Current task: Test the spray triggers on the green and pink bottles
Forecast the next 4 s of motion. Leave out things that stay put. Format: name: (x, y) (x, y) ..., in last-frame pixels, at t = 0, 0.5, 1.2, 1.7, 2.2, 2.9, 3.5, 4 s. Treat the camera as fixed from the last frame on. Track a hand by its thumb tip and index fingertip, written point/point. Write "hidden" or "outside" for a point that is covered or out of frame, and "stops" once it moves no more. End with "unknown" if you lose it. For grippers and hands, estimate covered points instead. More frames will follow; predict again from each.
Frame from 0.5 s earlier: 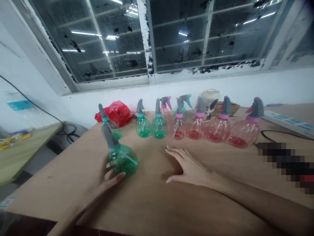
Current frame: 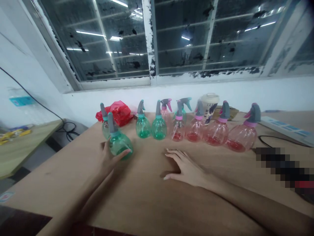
green spray bottle: (119, 143) (127, 127) (129, 124) stops
green spray bottle: (143, 125) (143, 125) (143, 125) (144, 126) (154, 155) (190, 157) stops
left hand: (127, 150)/(115, 140) (131, 133)/(120, 123) (142, 130)/(134, 122) (150, 125)/(136, 125) (162, 157)/(144, 148) (196, 169)/(186, 148) (203, 177)/(189, 149) (205, 180)/(190, 147)
right hand: (165, 180)/(166, 156) (165, 180)/(165, 158) (165, 179)/(166, 159) (165, 179)/(166, 160) (167, 170)/(170, 143) (184, 144)/(183, 127) (185, 149)/(182, 132) (183, 145)/(185, 138)

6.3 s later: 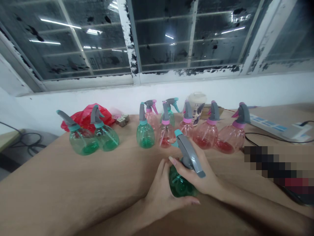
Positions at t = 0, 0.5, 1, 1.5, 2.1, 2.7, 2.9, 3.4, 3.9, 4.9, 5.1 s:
green spray bottle: (184, 174) (184, 174) (183, 174) (183, 175) (184, 174) (184, 175) (184, 174) (184, 175) (184, 174) (175, 178) (129, 174)
left hand: (201, 206)/(183, 161) (201, 208)/(183, 160) (202, 208)/(183, 160) (202, 207)/(183, 163) (202, 208)/(183, 160) (201, 206)/(184, 162) (201, 206)/(184, 163) (202, 208)/(183, 159) (200, 208)/(184, 161) (182, 198)/(168, 165) (135, 185)/(123, 162)
right hand: (173, 160)/(175, 148) (173, 158)/(180, 152) (172, 159)/(175, 150) (172, 160)/(176, 151) (174, 159)/(180, 153) (172, 159)/(178, 150) (172, 159)/(180, 153) (173, 158)/(181, 153) (171, 159)/(177, 147) (166, 186)/(174, 141) (160, 207)/(160, 167)

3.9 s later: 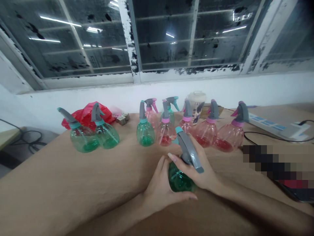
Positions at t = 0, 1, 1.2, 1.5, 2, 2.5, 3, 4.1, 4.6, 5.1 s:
green spray bottle: (183, 170) (174, 175) (129, 172) (120, 157) (123, 138) (127, 130) stops
left hand: (198, 203)/(183, 159) (181, 194)/(167, 162) (135, 181)/(123, 159) (127, 161)/(115, 146) (127, 142)/(118, 131) (129, 134)/(119, 124) (117, 140)/(110, 134) (110, 138)/(98, 133) (94, 137)/(75, 134) (93, 140)/(77, 135)
right hand: (171, 156)/(176, 144) (165, 182)/(173, 138) (159, 202)/(159, 164) (160, 190)/(161, 172) (162, 184)/(163, 177) stops

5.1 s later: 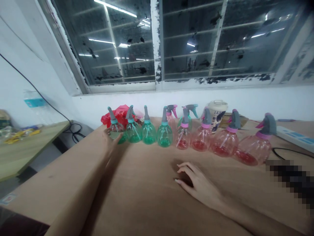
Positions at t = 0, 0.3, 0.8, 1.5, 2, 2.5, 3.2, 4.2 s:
green spray bottle: (165, 133) (165, 133) (165, 133) (165, 133) (165, 131) (166, 131) (187, 170) (195, 173)
left hand: (122, 134)/(111, 128) (117, 129)/(106, 127) (164, 152)/(161, 144) (168, 144)/(163, 136) (171, 138)/(163, 128) (173, 136)/(168, 126) (193, 184)/(194, 167) (196, 186)/(193, 171)
right hand: (180, 180)/(180, 176) (180, 180)/(179, 176) (180, 180)/(179, 175) (179, 179)/(178, 175) (179, 179)/(178, 175) (179, 179)/(178, 175) (183, 171)/(193, 141) (192, 162)/(196, 142)

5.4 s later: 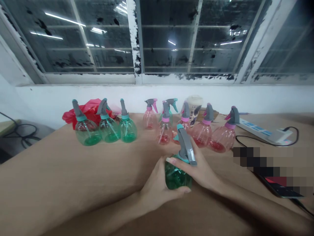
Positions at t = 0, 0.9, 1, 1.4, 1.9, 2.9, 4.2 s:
left hand: (187, 191)/(176, 160) (194, 199)/(178, 161) (195, 200)/(177, 159) (196, 201)/(178, 160) (190, 192)/(178, 157) (195, 200)/(179, 159) (196, 201)/(180, 161)
right hand: (169, 160)/(176, 138) (168, 155)/(175, 144) (170, 153)/(177, 149) (173, 153)/(176, 147) (172, 151)/(172, 138) (174, 152)/(175, 141) (175, 152)/(176, 143)

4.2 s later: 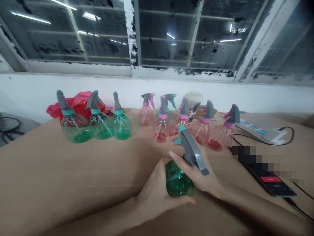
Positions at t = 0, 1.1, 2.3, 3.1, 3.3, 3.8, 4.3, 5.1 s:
green spray bottle: (181, 173) (178, 174) (182, 175) (182, 175) (180, 174) (146, 142) (143, 126) (138, 125)
left hand: (194, 205)/(178, 161) (195, 209)/(179, 160) (194, 206)/(178, 160) (190, 201)/(178, 164) (181, 193)/(172, 163) (148, 149)/(136, 132) (146, 132)/(134, 120) (141, 132)/(136, 122)
right hand: (173, 152)/(174, 143) (173, 152)/(177, 151) (174, 154)/(177, 149) (170, 157)/(175, 146) (168, 164)/(172, 141) (162, 165)/(164, 156) (167, 159)/(167, 153) (153, 119)/(164, 116)

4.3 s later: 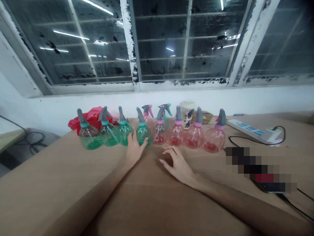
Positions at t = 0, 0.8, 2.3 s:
pink spray bottle: (159, 132) (157, 132) (177, 166)
left hand: (146, 138)/(136, 128) (142, 138)/(138, 130) (184, 184)/(173, 158)
right hand: (164, 160)/(164, 155) (152, 126)/(162, 123) (171, 148)/(176, 140)

